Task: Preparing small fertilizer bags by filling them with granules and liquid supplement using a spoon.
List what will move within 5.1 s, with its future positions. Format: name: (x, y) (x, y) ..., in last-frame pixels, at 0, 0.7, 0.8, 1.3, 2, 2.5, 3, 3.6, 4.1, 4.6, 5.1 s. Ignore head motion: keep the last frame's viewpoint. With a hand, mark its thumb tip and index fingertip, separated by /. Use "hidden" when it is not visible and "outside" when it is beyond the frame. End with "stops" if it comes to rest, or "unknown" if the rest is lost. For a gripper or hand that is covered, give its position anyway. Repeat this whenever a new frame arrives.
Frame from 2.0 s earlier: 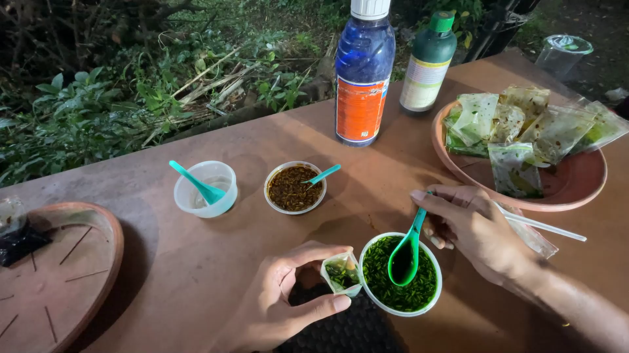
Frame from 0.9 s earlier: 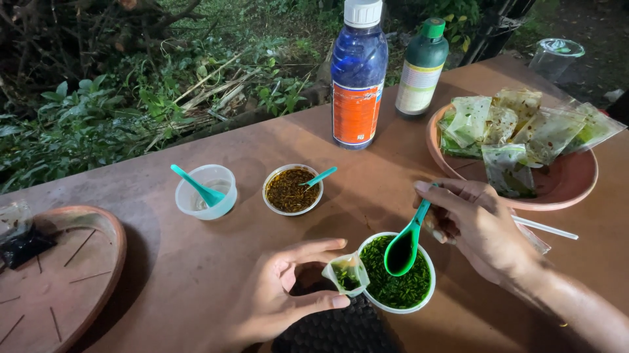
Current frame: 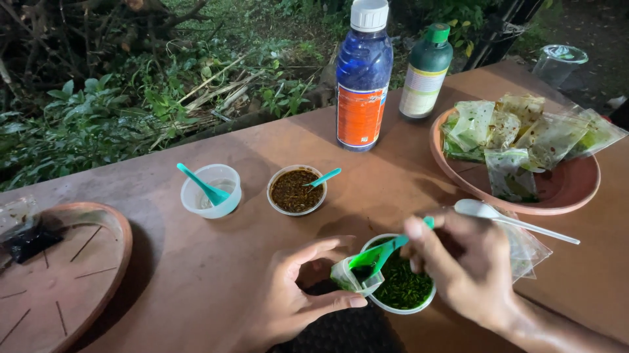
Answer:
small clear zip bag with green contents: (356, 277) (354, 275) (353, 274) (353, 278) (336, 275) (335, 281) (336, 273) (336, 270) (338, 272) (337, 272) (328, 272)
teal plastic soup spoon: (378, 256) (399, 237) (406, 230) (411, 216) (408, 220) (419, 227) (413, 240) (412, 243) (416, 241) (415, 241) (415, 247)
left hand: (364, 300)/(357, 241) (355, 299)/(348, 236) (353, 297)/(347, 236) (355, 304)/(354, 237) (342, 298)/(349, 250) (343, 304)/(347, 261) (347, 290)/(347, 253) (346, 297)/(349, 247) (342, 291)/(347, 250) (341, 296)/(345, 252) (332, 297)/(344, 257)
right hand: (410, 225)/(408, 248) (450, 196)/(432, 208) (457, 186)/(438, 199) (448, 172)/(444, 196) (436, 175)/(426, 191) (437, 175)/(430, 193) (430, 182)/(424, 205) (433, 185)/(425, 207) (437, 182)/(428, 205) (431, 186)/(427, 204) (428, 192)/(427, 206)

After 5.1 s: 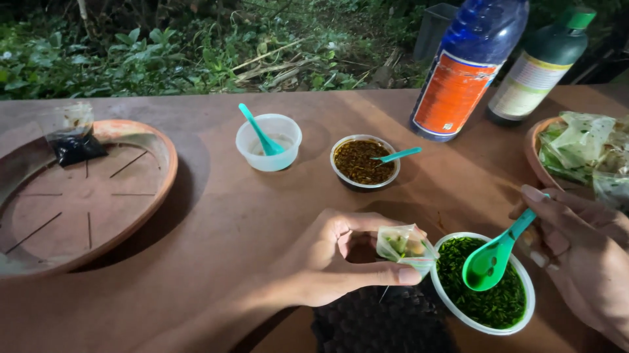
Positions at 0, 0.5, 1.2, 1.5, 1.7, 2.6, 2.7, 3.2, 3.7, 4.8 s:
small clear zip bag with green contents: (406, 250) (401, 257) (412, 265) (415, 269) (406, 264) (411, 263) (410, 262) (413, 264) (422, 270) (424, 270)
left hand: (414, 278)/(425, 239) (409, 260)/(409, 244) (425, 282)/(428, 261) (421, 304)/(431, 262) (421, 306)/(436, 260) (421, 285)/(443, 248) (420, 283)/(441, 244) (418, 293)/(427, 252) (415, 307)/(436, 253) (425, 300)/(441, 260)
right hand: (531, 193)/(524, 210) (531, 193)/(517, 217) (535, 198)/(523, 202) (522, 198)/(516, 220) (524, 197)/(512, 225) (517, 198)/(523, 237) (517, 198)/(520, 235) (518, 197)/(502, 221) stops

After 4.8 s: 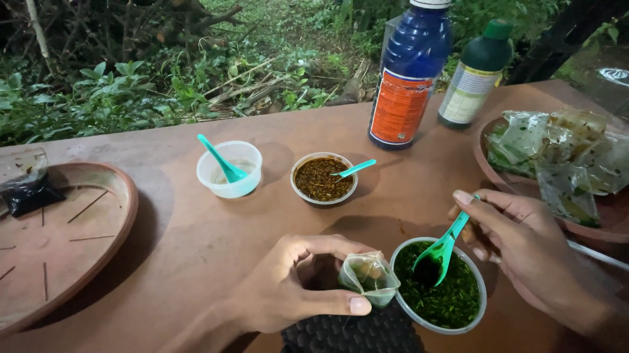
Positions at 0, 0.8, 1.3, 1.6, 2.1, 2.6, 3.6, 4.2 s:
teal plastic soup spoon: (439, 254) (444, 251) (445, 248) (446, 241) (412, 246) (416, 255) (442, 252) (446, 252)
left hand: (369, 308)/(387, 267) (369, 310)/(389, 264) (369, 307)/(383, 266) (374, 309)/(391, 266) (374, 310)/(383, 277) (368, 301)/(380, 261) (368, 295)/(373, 243) (364, 285)/(375, 241)
right hand: (458, 196)/(451, 222) (466, 192)/(458, 214) (469, 190)/(458, 210) (478, 184)/(479, 200) (459, 194)/(448, 226) (486, 247)/(463, 238) (450, 220)/(444, 228) (486, 172)/(459, 216)

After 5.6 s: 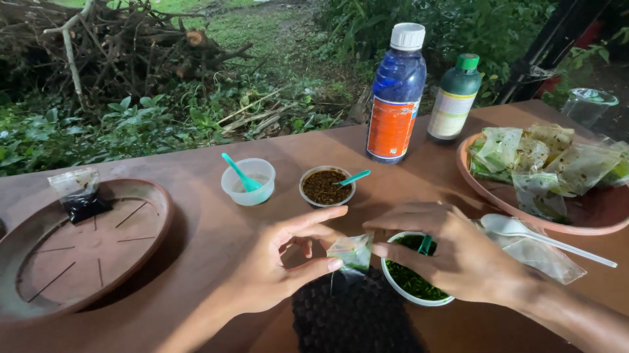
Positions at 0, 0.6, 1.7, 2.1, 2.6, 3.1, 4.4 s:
small clear zip bag with green contents: (351, 257) (343, 259) (332, 273) (336, 276) (331, 279) (333, 280) (308, 269)
left hand: (338, 261)/(347, 210) (335, 259)/(330, 206) (319, 262)/(322, 213) (323, 263)/(327, 217) (321, 263)/(325, 214) (333, 266)/(331, 218) (312, 247)/(303, 185)
right hand: (375, 253)/(359, 231) (369, 243)/(371, 256) (364, 262)/(362, 262) (363, 263)/(367, 267) (353, 270)/(355, 270) (351, 265)/(351, 273) (370, 259)/(367, 239)

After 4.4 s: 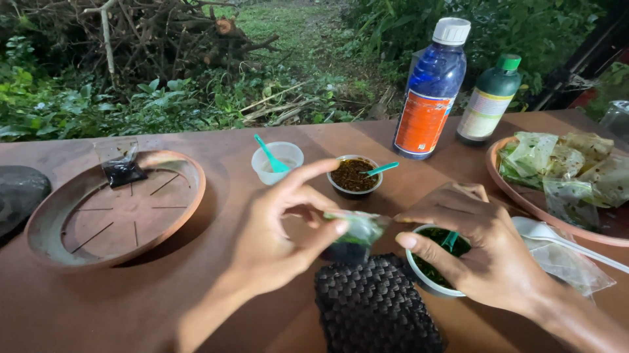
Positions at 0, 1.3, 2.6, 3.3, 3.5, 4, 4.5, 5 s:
small clear zip bag with green contents: (354, 235) (153, 157) stops
left hand: (346, 224)/(342, 165) (136, 150)/(125, 120) (131, 147)/(139, 137) (180, 121)/(179, 119) (253, 176)/(252, 174) (350, 292)/(335, 279) (344, 305)/(340, 283) (340, 302)/(352, 303)
right hand: (401, 241)/(398, 223) (408, 236)/(409, 222) (409, 236)/(410, 221) (427, 210)/(428, 198) (443, 196)/(439, 176) (482, 164)/(484, 156) (548, 125)/(552, 117) (558, 142)/(565, 133)

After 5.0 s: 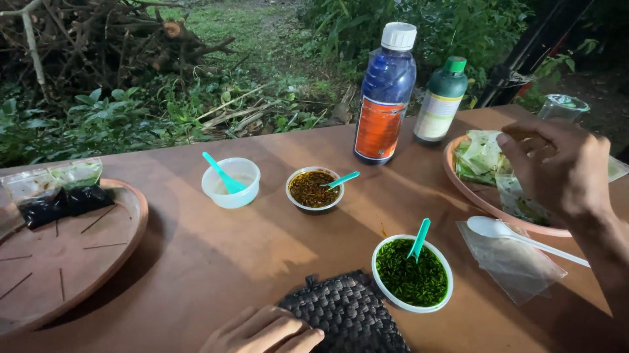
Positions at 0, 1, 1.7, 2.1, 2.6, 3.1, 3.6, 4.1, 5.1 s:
teal plastic soup spoon: (418, 241) (418, 241) (408, 212) (398, 191) (394, 174) (393, 168) stops
plastic cup of green liquid with granules: (412, 274) (410, 272) (403, 232) (392, 205) (388, 184) (384, 184) (382, 204) stops
plastic cup of brown liquid with granules: (314, 190) (314, 190) (314, 190) (314, 190) (314, 190) (314, 190) (314, 190) (310, 191) (339, 222)
left hand: (305, 330)/(318, 329) (305, 332)/(313, 333) (300, 352)/(308, 342) outside/(310, 346) outside/(309, 347) outside/(304, 349) outside/(306, 348) outside/(307, 348) outside/(307, 341)
right hand: (505, 139)/(509, 130) (415, 317)/(373, 217) (405, 267)/(378, 169) (385, 230)/(374, 140) (377, 201)/(380, 127) (375, 205)/(376, 121) (303, 229)/(289, 151) (301, 222)/(287, 147) (335, 255)/(308, 169)

